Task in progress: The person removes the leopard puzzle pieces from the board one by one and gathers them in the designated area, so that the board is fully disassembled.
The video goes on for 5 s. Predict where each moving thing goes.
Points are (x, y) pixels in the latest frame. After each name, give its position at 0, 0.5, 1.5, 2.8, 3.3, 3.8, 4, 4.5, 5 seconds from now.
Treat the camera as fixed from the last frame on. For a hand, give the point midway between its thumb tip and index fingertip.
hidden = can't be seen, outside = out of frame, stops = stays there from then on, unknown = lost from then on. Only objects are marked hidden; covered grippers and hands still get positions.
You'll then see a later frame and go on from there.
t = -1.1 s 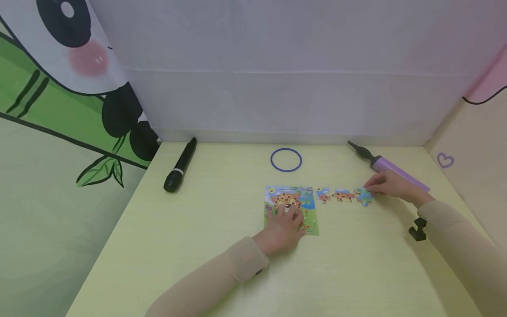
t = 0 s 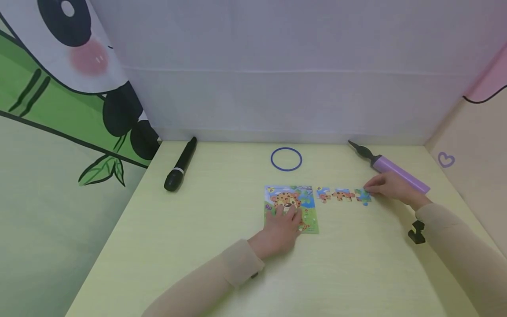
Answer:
right hand: (357, 189) (349, 183) (309, 178) (277, 189) (275, 196) stops

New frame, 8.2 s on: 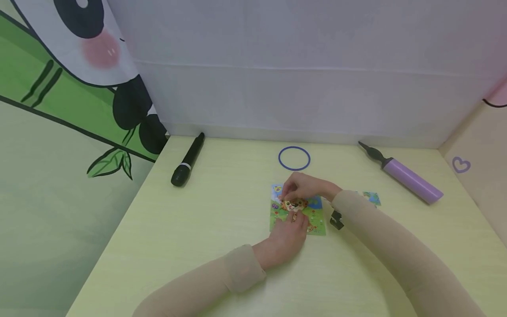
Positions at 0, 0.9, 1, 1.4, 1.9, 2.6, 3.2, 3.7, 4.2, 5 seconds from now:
green edge puzzle piece with leopard cheek: (280, 207) (279, 206) (279, 206) (279, 207) (279, 206) (280, 206) (281, 205) (281, 205) (287, 201) (315, 198)
right hand: (276, 199) (276, 199) (277, 199) (277, 199) (277, 199) (277, 199) (276, 199) (277, 200) (284, 191) (308, 189)

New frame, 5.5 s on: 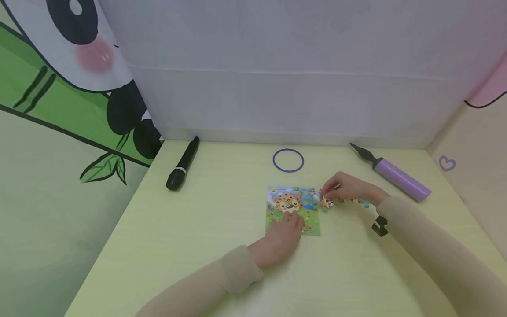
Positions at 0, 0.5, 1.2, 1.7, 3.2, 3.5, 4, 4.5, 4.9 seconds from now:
green edge puzzle piece with leopard cheek: (322, 203) (330, 209) stops
left hand: (290, 224) (290, 225) (298, 230) (301, 231) (303, 236) stops
right hand: (316, 196) (322, 203) (323, 205) (322, 204) (290, 196) (287, 198) (284, 199) stops

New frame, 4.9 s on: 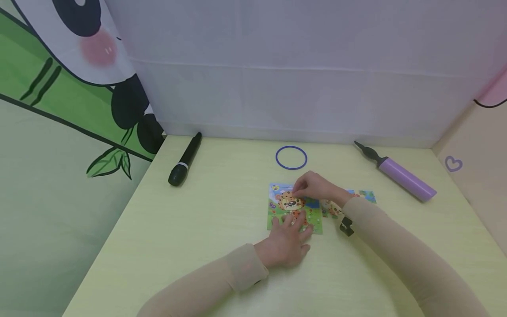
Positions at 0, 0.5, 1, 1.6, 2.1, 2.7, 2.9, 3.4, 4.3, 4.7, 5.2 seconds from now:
leopard face puzzle piece: (293, 204) (295, 203) (307, 198) (327, 196) (341, 201) (353, 204) (355, 205) (354, 205) (353, 209) stops
right hand: (285, 195) (285, 191) (299, 185) (318, 185) (331, 190) (343, 195) (344, 195) (344, 195) (328, 191) (311, 193) (299, 197)

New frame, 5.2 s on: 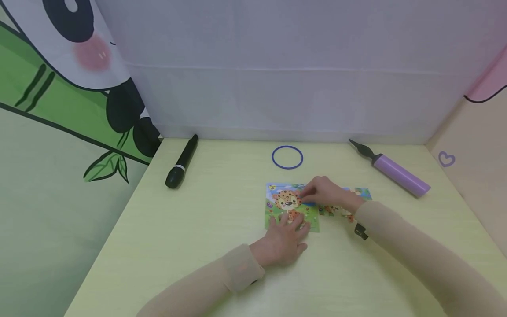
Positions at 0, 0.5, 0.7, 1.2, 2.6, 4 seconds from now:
right hand: (293, 199) (292, 200) (292, 200) (292, 199) (292, 198) (295, 187)

